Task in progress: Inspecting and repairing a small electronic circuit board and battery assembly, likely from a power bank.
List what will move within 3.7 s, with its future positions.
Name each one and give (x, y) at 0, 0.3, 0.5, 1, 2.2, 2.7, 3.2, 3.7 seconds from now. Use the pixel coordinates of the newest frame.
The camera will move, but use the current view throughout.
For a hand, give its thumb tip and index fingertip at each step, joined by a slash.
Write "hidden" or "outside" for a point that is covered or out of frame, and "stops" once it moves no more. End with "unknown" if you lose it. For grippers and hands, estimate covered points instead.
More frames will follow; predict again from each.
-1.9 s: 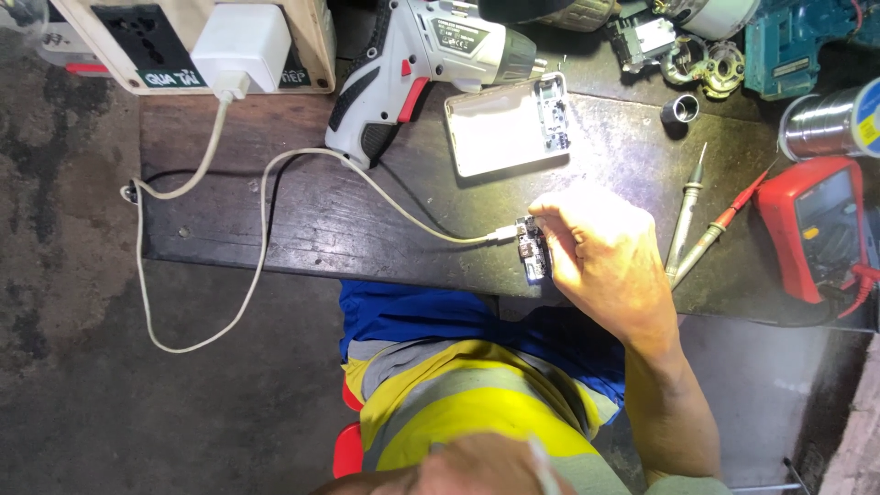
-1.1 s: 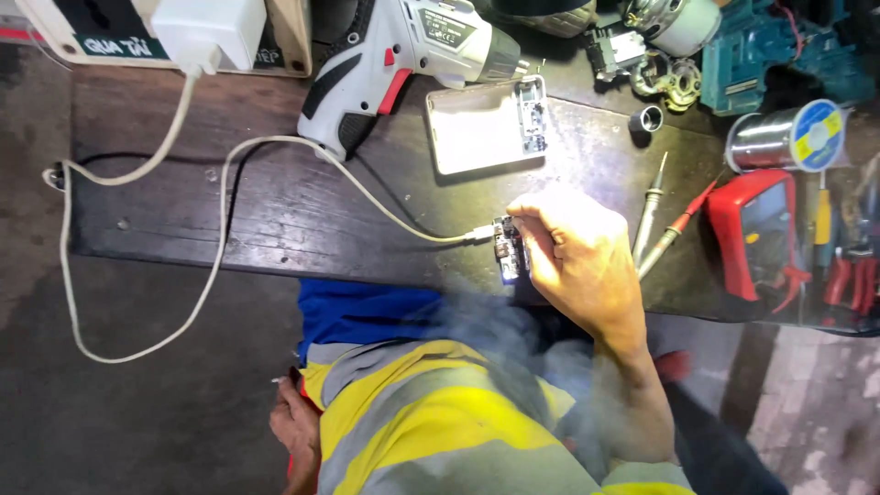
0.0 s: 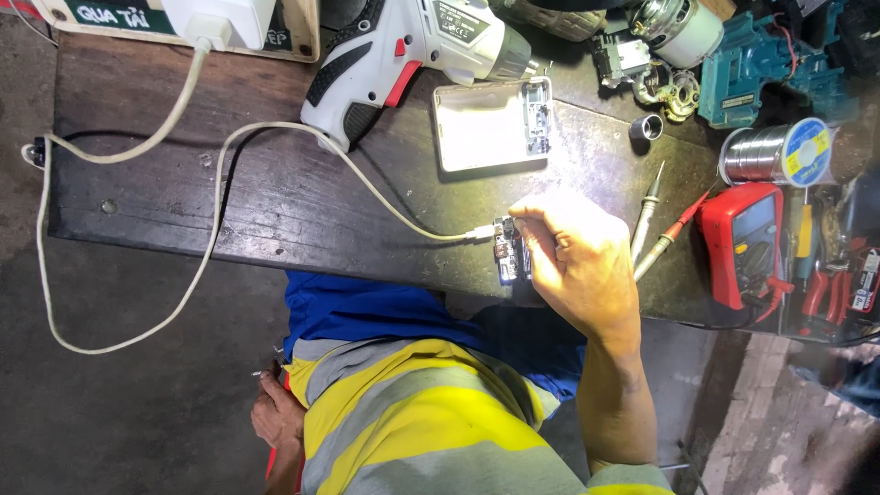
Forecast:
white cigarette: (263, 373) (263, 373) (265, 371) (261, 372) (227, 370) (129, 336) outside outside
left hand: (262, 375)/(276, 369) (264, 374)/(282, 381) (266, 371)/(283, 377) (264, 370)/(286, 383) (255, 371)/(242, 361) (273, 423)/(191, 302) (225, 176)/outside (270, 168)/outside

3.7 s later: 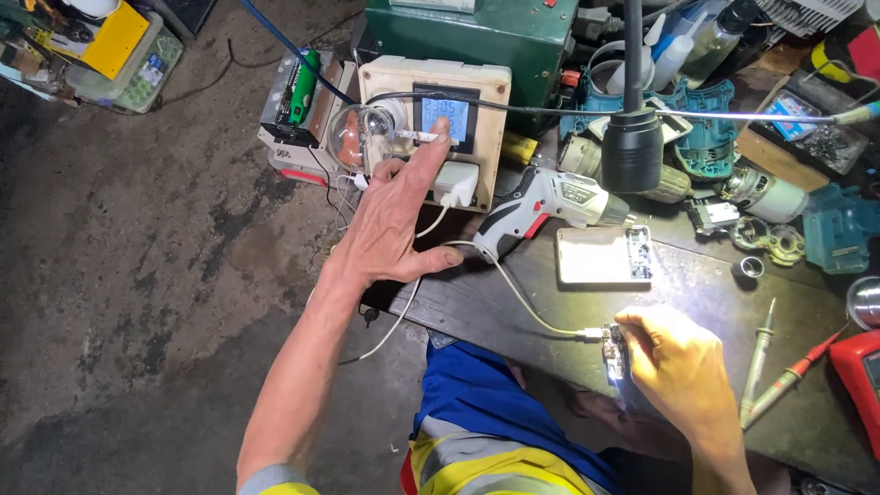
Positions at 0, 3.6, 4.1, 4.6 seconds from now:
white cigarette: (417, 136) hidden hidden (544, 411)
right hand: (625, 332)/(619, 318) (623, 333)/(618, 325) (629, 334)/(623, 322) (644, 334)/(632, 323)

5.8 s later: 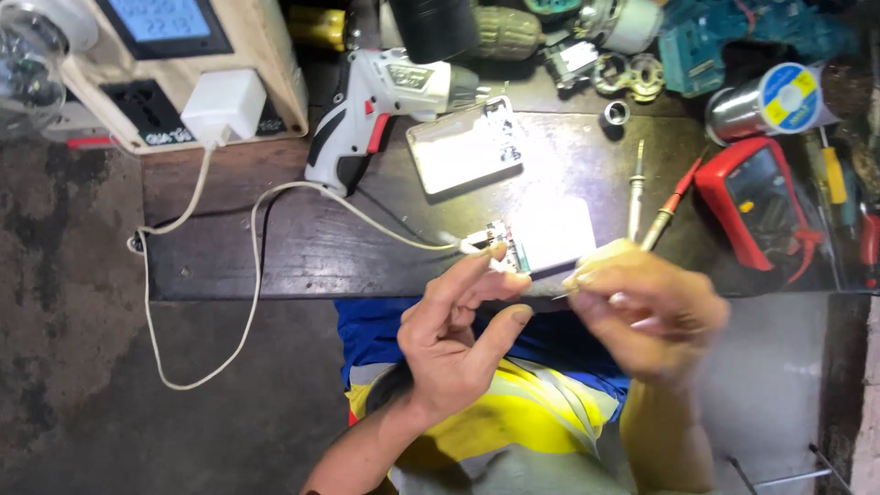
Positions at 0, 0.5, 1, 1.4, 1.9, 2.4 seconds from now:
white cigarette: (463, 246) (501, 272) (491, 318) (474, 335) (475, 346) (470, 318)
short thin wire: (562, 296) (534, 310) (525, 336) (509, 350) (516, 354) (503, 339)
left hand: (522, 309)/(483, 257) (536, 318)/(517, 285) (525, 340)/(513, 334) (508, 356)/(495, 352) (511, 365)/(495, 367) (499, 349)/(482, 331)
right hand: (573, 300)/(589, 285) (543, 319)/(557, 302) (535, 334)/(533, 329) (520, 352)/(520, 341) (526, 358)/(525, 351) (515, 349)/(523, 342)

